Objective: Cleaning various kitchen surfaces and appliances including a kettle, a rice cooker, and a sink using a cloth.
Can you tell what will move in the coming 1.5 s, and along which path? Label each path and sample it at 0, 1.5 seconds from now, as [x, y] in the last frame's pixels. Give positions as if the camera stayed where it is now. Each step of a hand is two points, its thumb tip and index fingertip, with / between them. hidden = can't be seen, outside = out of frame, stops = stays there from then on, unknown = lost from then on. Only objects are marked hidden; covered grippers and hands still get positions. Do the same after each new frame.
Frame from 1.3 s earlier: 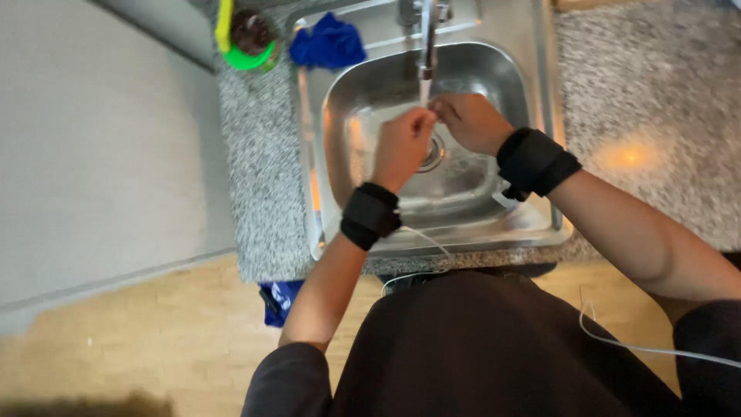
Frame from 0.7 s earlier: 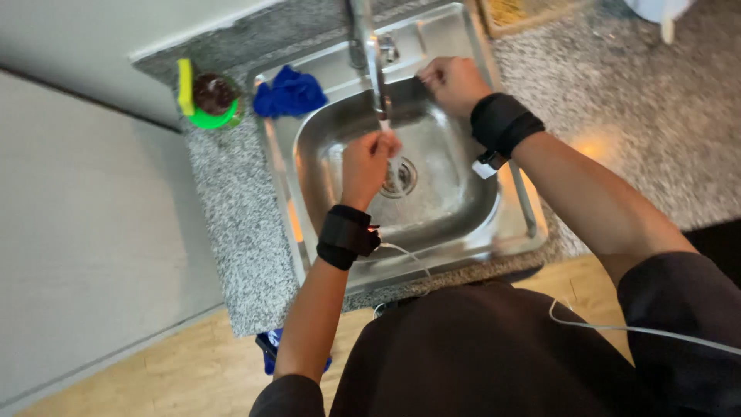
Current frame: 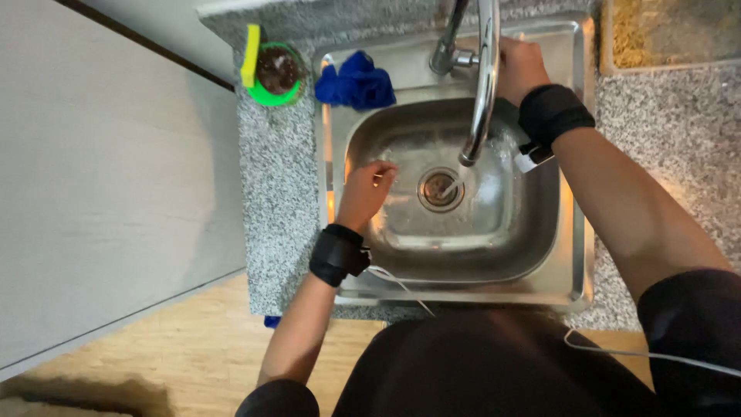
blue cloth: [354, 82] [383, 118]
chrome faucet handle: [475, 58] [521, 27]
left hand: [395, 170]/[395, 166] [383, 135]/[389, 123]
right hand: [486, 63]/[490, 52] [518, 34]/[511, 39]

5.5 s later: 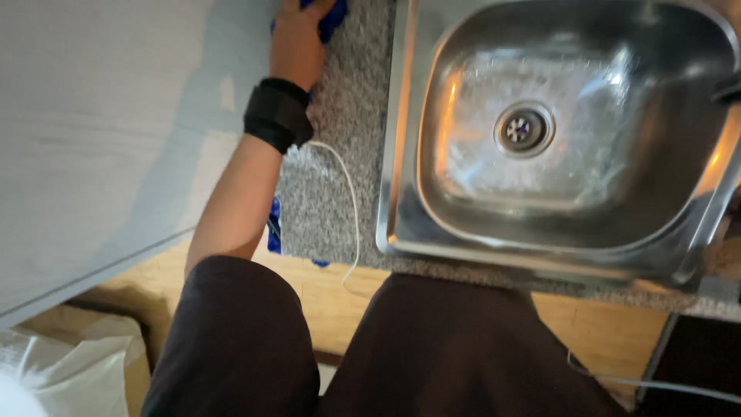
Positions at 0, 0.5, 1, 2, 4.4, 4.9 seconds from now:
blue cloth: [324, 14] [308, 169] [308, 251] [540, 340] hidden hidden
left hand: [310, 35]/[333, 1] [299, 197]/[323, 172] [310, 271]/[319, 243] [527, 364]/[556, 353] unknown

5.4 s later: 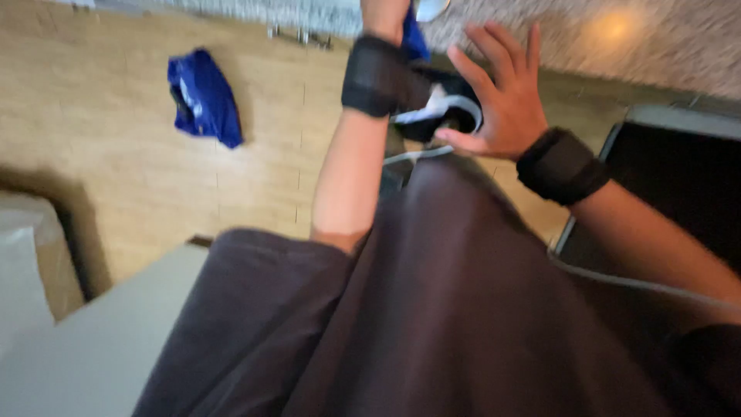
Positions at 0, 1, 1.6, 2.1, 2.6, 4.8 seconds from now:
blue cloth: hidden outside outside outside outside [488, 32]
right hand: [439, 133]/[454, 59] [548, 2]/outside outside outside outside outside

